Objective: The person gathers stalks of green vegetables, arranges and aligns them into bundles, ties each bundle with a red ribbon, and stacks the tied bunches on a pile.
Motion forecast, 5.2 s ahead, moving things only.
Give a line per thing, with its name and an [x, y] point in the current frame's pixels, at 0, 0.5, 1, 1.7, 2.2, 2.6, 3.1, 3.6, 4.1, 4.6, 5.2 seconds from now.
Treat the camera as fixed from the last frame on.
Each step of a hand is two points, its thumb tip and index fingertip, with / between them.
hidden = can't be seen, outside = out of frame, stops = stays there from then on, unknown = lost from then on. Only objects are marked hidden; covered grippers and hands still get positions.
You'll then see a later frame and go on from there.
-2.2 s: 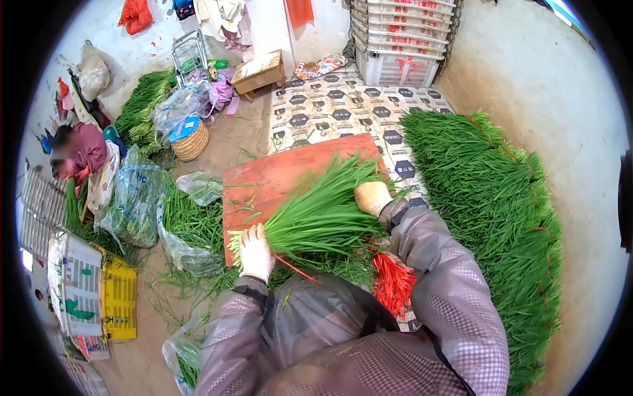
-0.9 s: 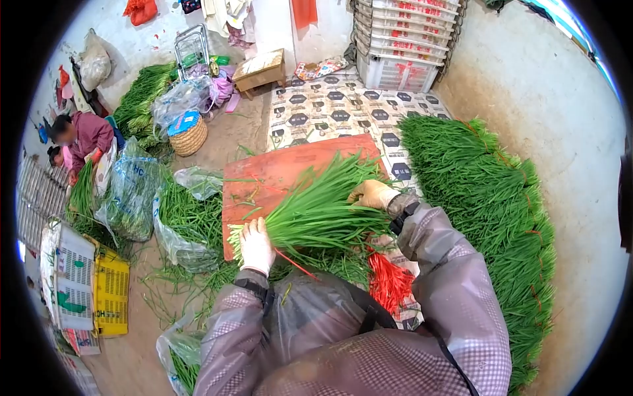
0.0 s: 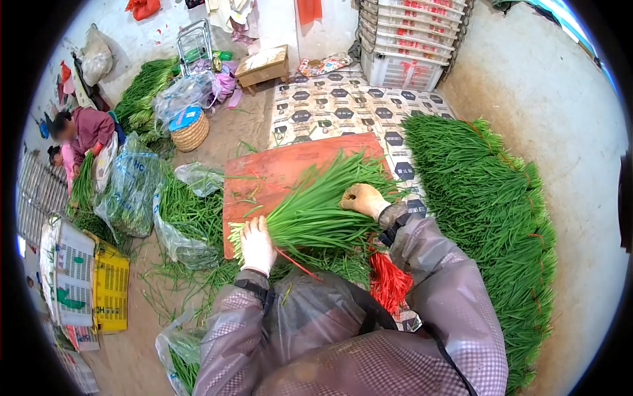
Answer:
bundle of green stalks tied with red ribbon: [310, 211] [309, 211] [310, 211] [315, 212] [318, 210] [337, 213] [293, 222] [329, 314] [376, 359] [379, 318] [472, 373]
left hand: [268, 244]/[261, 217] [272, 247]/[259, 217] [270, 244]/[260, 218] [274, 247]/[262, 217] [284, 200]/[318, 188] [336, 247]/[289, 162] [314, 247]/[296, 178] [360, 307]/[345, 246] [390, 341]/[387, 287] [390, 344]/[390, 283] outside/[492, 302]
right hand: [341, 205]/[345, 202] [336, 203]/[338, 203] [333, 206]/[335, 206] [398, 211]/[402, 203] [320, 243]/[323, 158] [331, 250]/[362, 163] [285, 303]/[401, 76] [362, 334]/[378, 313] [400, 395]/[410, 381] outside [401, 392]/[520, 322]

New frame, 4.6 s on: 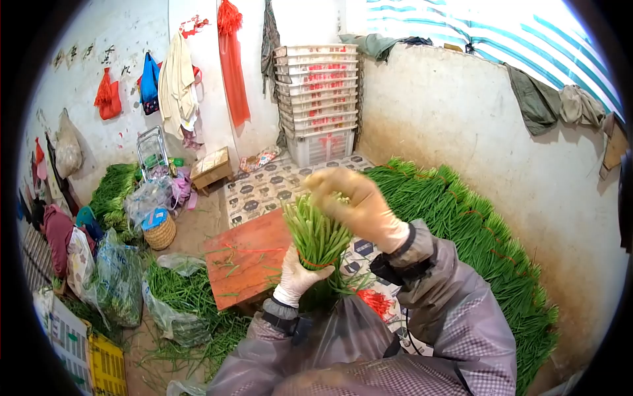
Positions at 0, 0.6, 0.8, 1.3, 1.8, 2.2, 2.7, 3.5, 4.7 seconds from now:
bundle of green stalks tied with red ribbon: [319, 251] [349, 215] [424, 205] [564, 285] [524, 326] hidden hidden hidden hidden
clear plastic bag of green stalks: [186, 389] [186, 389] [186, 389] [186, 389] [186, 389] [186, 389] [186, 389] outside outside
left hand: [334, 266]/[316, 230] [328, 219]/[325, 180] [430, 216]/[422, 181] [425, 281]/[433, 260] [286, 261]/[282, 247] [230, 305]/[226, 297] [217, 343]/[213, 335] outside outside
right hand: [321, 203]/[320, 203] [354, 286]/[380, 203] [398, 283]/[416, 239] [561, 294]/[559, 296] [455, 326]/[460, 321] [387, 325]/[388, 326] [281, 250]/[279, 243] [285, 247]/[285, 244] [205, 359]/[196, 359]

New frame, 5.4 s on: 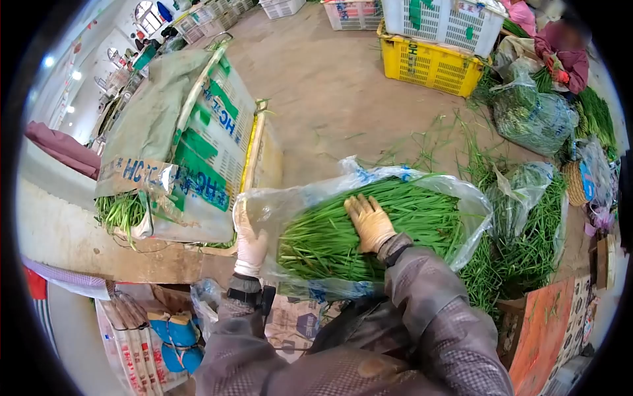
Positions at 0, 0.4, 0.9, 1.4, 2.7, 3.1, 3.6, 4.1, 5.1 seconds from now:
clear plastic bag of green stalks: [361, 230] [362, 233] [377, 241] [378, 239] [366, 228] [373, 230] [367, 226] [362, 228] [374, 233]
left hand: [261, 231]/[242, 201] [262, 226]/[245, 198] [289, 235]/[297, 223] [257, 234]/[255, 227] [262, 272]/[254, 253] [278, 276]/[279, 272] [262, 272]/[270, 271] [247, 258]/[261, 263] [303, 221]/[310, 215]
right hand: [359, 246]/[348, 200] [358, 239]/[353, 223] [359, 263]/[352, 250] [361, 252]/[354, 236] [360, 219]/[355, 198] [345, 250]/[332, 204] [316, 247]/[309, 211] [325, 248]/[332, 200] [333, 270]/[329, 251]

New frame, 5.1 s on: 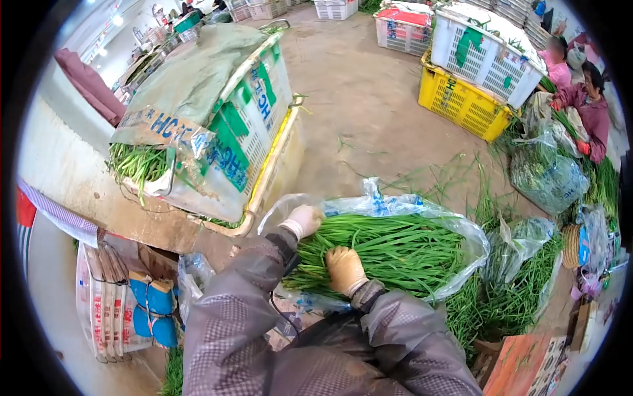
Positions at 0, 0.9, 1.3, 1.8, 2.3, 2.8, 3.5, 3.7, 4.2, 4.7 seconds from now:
loose bunch of green stalks: hidden hidden hidden hidden [365, 286] [355, 286] [350, 289] [353, 287] [377, 266] [362, 278]
left hand: [315, 221]/[323, 217] [334, 222]/[346, 206] [335, 223]/[332, 204] [332, 247]/[325, 223] [333, 312]/[328, 285] [306, 284]/[297, 271] [307, 311]/[302, 287] [309, 303]/[309, 277] [264, 263]/[268, 248] [299, 256]/[320, 249]
right hand: [333, 274]/[335, 255] [398, 175]/[400, 177] [405, 181]/[409, 181] [391, 209]/[404, 172] [348, 299]/[336, 269] [349, 301]/[337, 267] [321, 316]/[316, 284] [326, 301]/[328, 284] [348, 282]/[354, 254] [336, 307]/[352, 259]

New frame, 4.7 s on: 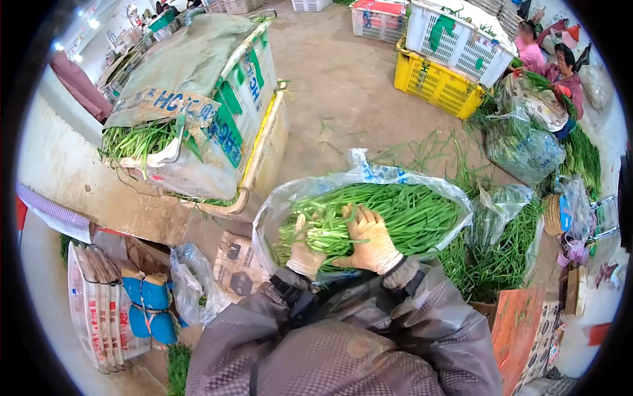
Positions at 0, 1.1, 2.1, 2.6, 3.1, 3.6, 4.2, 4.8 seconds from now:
loose bunch of green stalks: [361, 230] [379, 214] [413, 220] [549, 208] [510, 272] [440, 284] [560, 268] [470, 285]
single green stalk: hidden hidden hidden [382, 236] [397, 256] hidden hidden hidden
left hand: [300, 216]/[319, 208] [328, 223]/[319, 202] [342, 226]/[358, 222] [373, 247]/[368, 246] [400, 253]/[407, 254] [415, 282]/[426, 284] [457, 259]/[475, 297] [429, 297]/[442, 295]
right hand: [340, 260]/[351, 211] [359, 226]/[356, 200] [420, 220]/[427, 198] [601, 225]/[609, 197] [532, 277]/[535, 253] [397, 330]/[389, 320] [520, 285]/[527, 267] [410, 374]/[402, 362]

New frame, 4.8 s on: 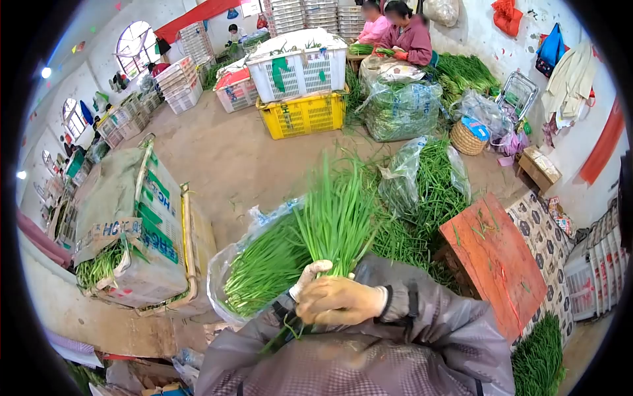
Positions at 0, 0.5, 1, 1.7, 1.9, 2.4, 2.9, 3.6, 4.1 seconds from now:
loose bunch of green stalks: [334, 236] [341, 203] [457, 186] [516, 201] [516, 204] [514, 188] [415, 210] [345, 232] [347, 228]
left hand: [321, 265]/[338, 259] [357, 245]/[368, 234] [417, 239]/[412, 192] [507, 232]/[510, 209] [510, 229]/[512, 216] [522, 212]/[523, 198] [414, 186]/[421, 189] [317, 195]/[320, 197] [309, 198]/[314, 201]
right hand: [320, 322]/[308, 316] [387, 258]/[394, 212] [435, 203]/[432, 194] [501, 228]/[504, 209] [516, 218]/[513, 205] [511, 220]/[502, 200] [435, 289]/[427, 268] [416, 275]/[421, 251] [399, 256]/[405, 254]

